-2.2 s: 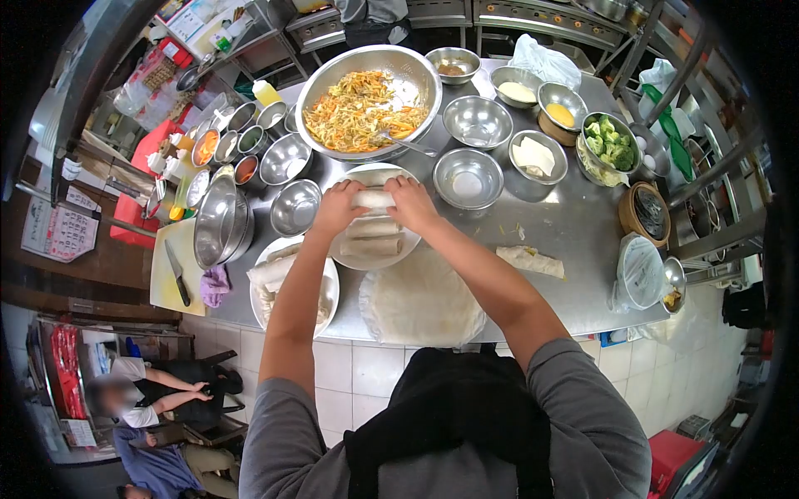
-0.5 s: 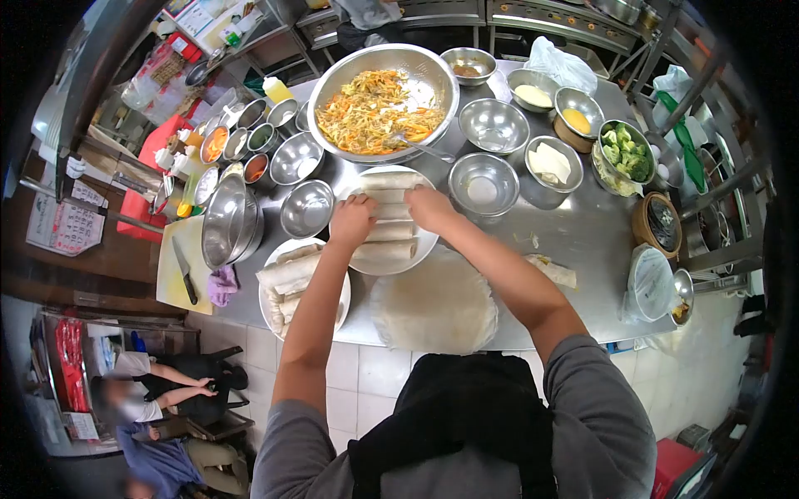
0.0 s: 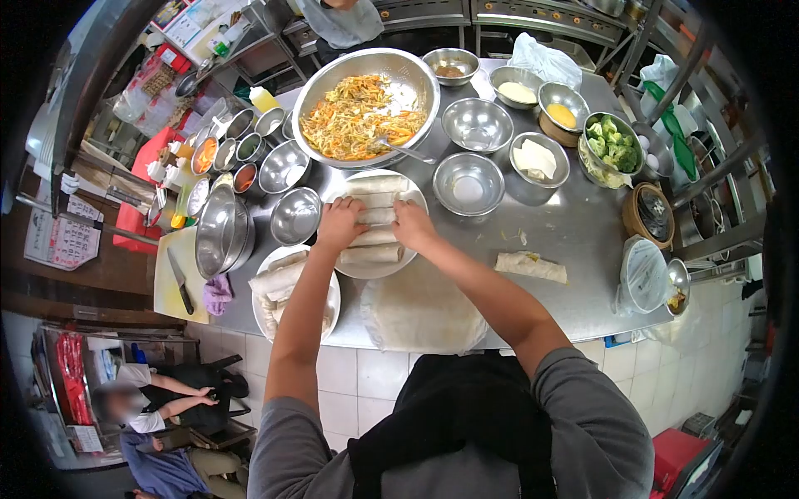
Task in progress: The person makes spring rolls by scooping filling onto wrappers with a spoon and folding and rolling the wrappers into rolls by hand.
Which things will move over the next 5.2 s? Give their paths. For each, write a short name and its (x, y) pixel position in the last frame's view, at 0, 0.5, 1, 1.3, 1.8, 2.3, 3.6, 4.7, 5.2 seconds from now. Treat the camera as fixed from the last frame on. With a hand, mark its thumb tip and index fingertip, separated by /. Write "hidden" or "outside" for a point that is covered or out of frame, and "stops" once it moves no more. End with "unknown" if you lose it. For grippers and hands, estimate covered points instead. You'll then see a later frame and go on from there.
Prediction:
torn spring roll with filling showing: (532, 267) (532, 267) (532, 267) (532, 267) (532, 267) (532, 267) (530, 268) (573, 251) (571, 245)
left hand: (365, 229)/(362, 211) (363, 232)/(361, 214) (365, 220)/(359, 207) (355, 204)/(351, 196) (359, 206)/(352, 197) (354, 199)/(348, 193) (430, 328)/(433, 322) (557, 264)/(558, 244) (491, 310)/(490, 299)
right hand: (395, 221)/(396, 211) (389, 222)/(392, 213) (401, 208)/(401, 194) (390, 209)/(396, 193) (389, 209)/(394, 193) (386, 209)/(386, 195) (544, 269)/(550, 250) (597, 259)/(597, 244) (545, 280)/(541, 268)

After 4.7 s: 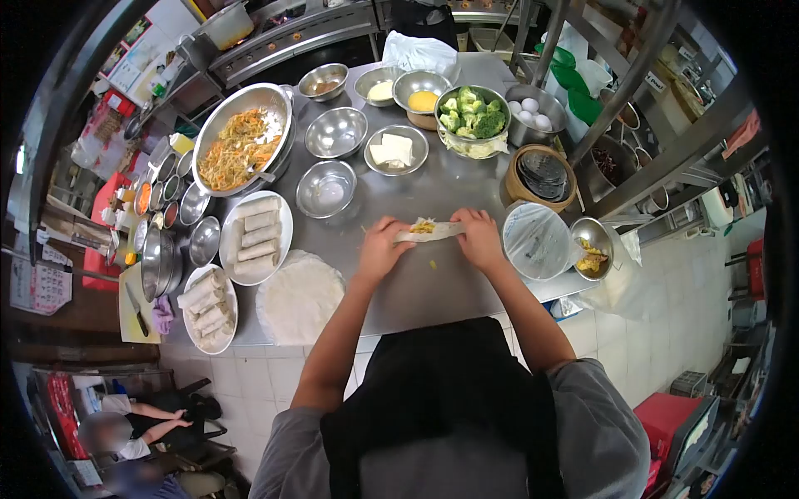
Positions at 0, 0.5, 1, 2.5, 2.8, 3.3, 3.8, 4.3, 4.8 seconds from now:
thin round spring roll wrapper: (301, 298) (301, 298) (301, 298) (304, 303) (305, 302) (295, 304) (297, 305) (289, 305) (195, 336)
left hand: (412, 246)/(409, 227) (342, 299)/(337, 288) (281, 336)/(272, 331) (269, 312)/(264, 315) (272, 324)/(259, 316) (339, 309)/(327, 304) (313, 312)/(311, 309) (273, 322)/(269, 312) (161, 339)/(156, 327)
right hand: (461, 234)/(456, 219) (397, 264)/(390, 253) (303, 267)/(302, 263) (329, 270)/(322, 260) (344, 271)/(341, 264) (328, 304)/(336, 298) (323, 310)/(323, 297) (324, 310)/(313, 284) (326, 318)/(317, 282)

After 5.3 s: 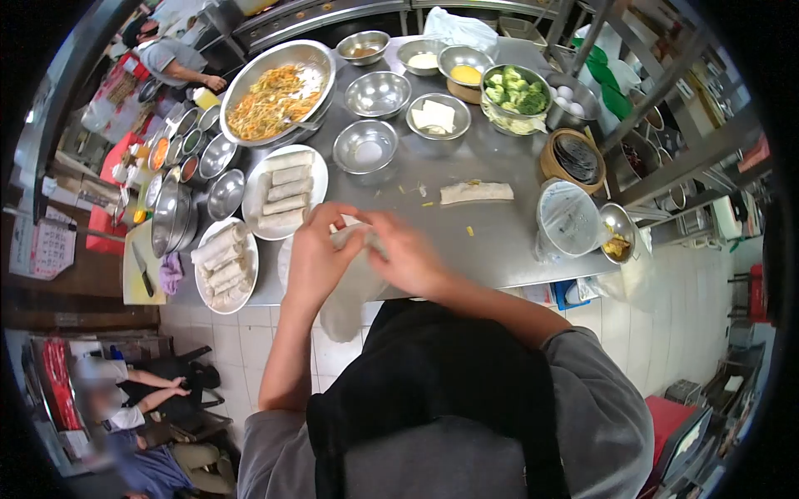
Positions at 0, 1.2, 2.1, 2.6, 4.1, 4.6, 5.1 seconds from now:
torn spring roll with filling showing: (477, 193) (467, 193) (470, 164) (448, 256) (450, 233) (443, 231) (450, 229)
thin round spring roll wrapper: (348, 281) (451, 243) (451, 243) (451, 243) (449, 224) (448, 221) (460, 222)
left hand: (358, 235)/(351, 215) (446, 194)/(440, 180) (468, 176)/(463, 159) (438, 265)/(437, 251) (403, 217)/(392, 197) (405, 238)/(404, 219) (423, 237)/(433, 213)
right hand: (368, 253)/(363, 216) (490, 203)/(481, 175) (493, 177)/(484, 158) (468, 266)/(459, 246) (471, 199)/(471, 183) (431, 244)/(429, 222) (433, 242)/(434, 224)

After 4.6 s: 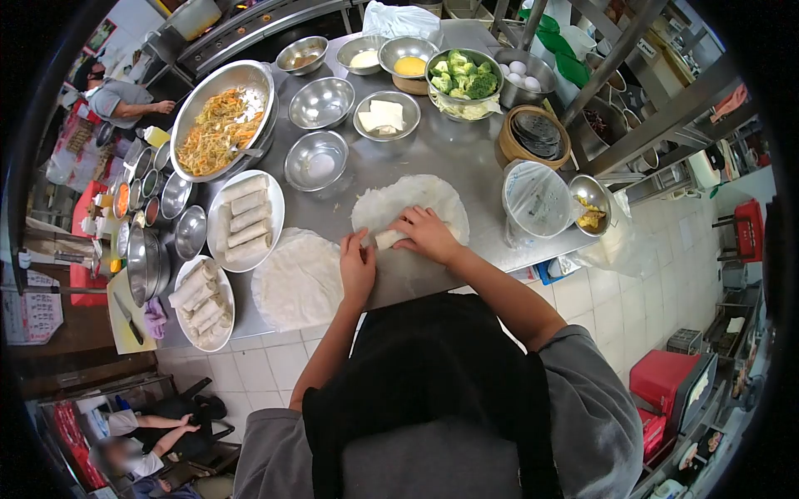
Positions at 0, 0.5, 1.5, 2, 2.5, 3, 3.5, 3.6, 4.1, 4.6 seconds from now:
torn spring roll with filling showing: (407, 235) (414, 232) (416, 235) stops
left hand: (370, 249)/(365, 230) (388, 245)/(393, 219) (365, 237)/(366, 242) (381, 239)/(381, 233) (384, 237)/(387, 232) (394, 241)/(397, 234) (393, 244)/(403, 237) (392, 245)/(399, 236) (391, 277)/(385, 259) (386, 272)/(389, 254)
right hand: (397, 250)/(392, 229) (399, 248)/(397, 229) (386, 247)/(381, 234) (392, 250)/(388, 229) (441, 215)/(432, 198) (466, 228)/(471, 224) (444, 226)/(445, 222) (442, 227)/(444, 224) (448, 260)/(448, 242) (459, 267)/(448, 245)

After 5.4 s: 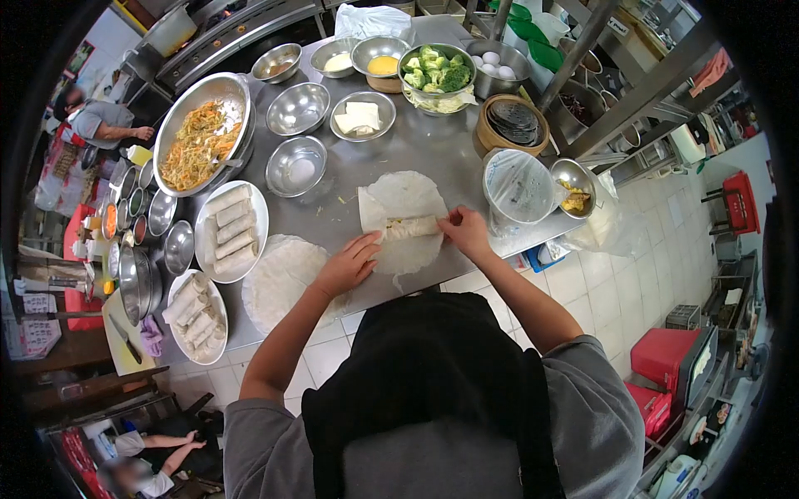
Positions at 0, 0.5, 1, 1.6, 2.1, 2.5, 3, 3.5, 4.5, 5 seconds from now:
thin round spring roll wrapper: (403, 222) (400, 223) (400, 223) (399, 222) (398, 220) (397, 212) stops
left hand: (374, 263)/(378, 249) (362, 259)/(371, 250) (374, 266)/(371, 252) (373, 264)/(371, 255) (370, 252)/(372, 244) (368, 234)/(367, 230) (363, 222)/(361, 222) (364, 232)/(384, 220) (412, 239)/(408, 216) (411, 241)/(409, 218)
right hand: (439, 224)/(447, 221) (426, 229)/(427, 222) (441, 232)/(429, 222) (434, 238)/(434, 230) (438, 250)/(422, 224) (432, 242)/(423, 223) (425, 215)/(426, 210) (424, 215)/(418, 212) (424, 214)/(418, 213) (433, 207)/(422, 198)

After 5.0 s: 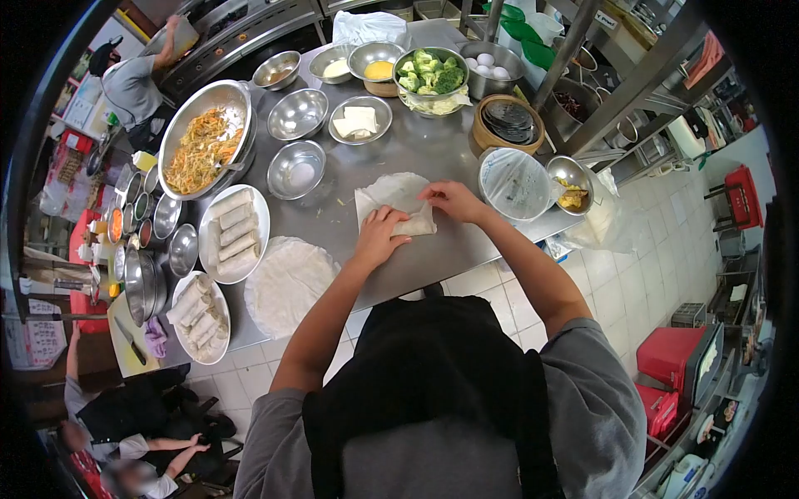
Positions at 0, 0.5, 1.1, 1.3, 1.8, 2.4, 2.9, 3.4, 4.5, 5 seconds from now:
left hand: (408, 240)/(406, 218) (410, 241)/(410, 218) (416, 241)/(413, 216) (416, 241)/(413, 218) (413, 240)/(412, 217) (403, 247)/(400, 221) (404, 245)/(402, 222) (402, 246)/(399, 222) (378, 250)/(375, 229) (376, 244)/(371, 229)
right hand: (430, 206)/(419, 198) (415, 210)/(412, 205) (422, 226)/(419, 213) (429, 220)/(430, 215) (420, 233)/(422, 214) (417, 240)/(416, 219) stops

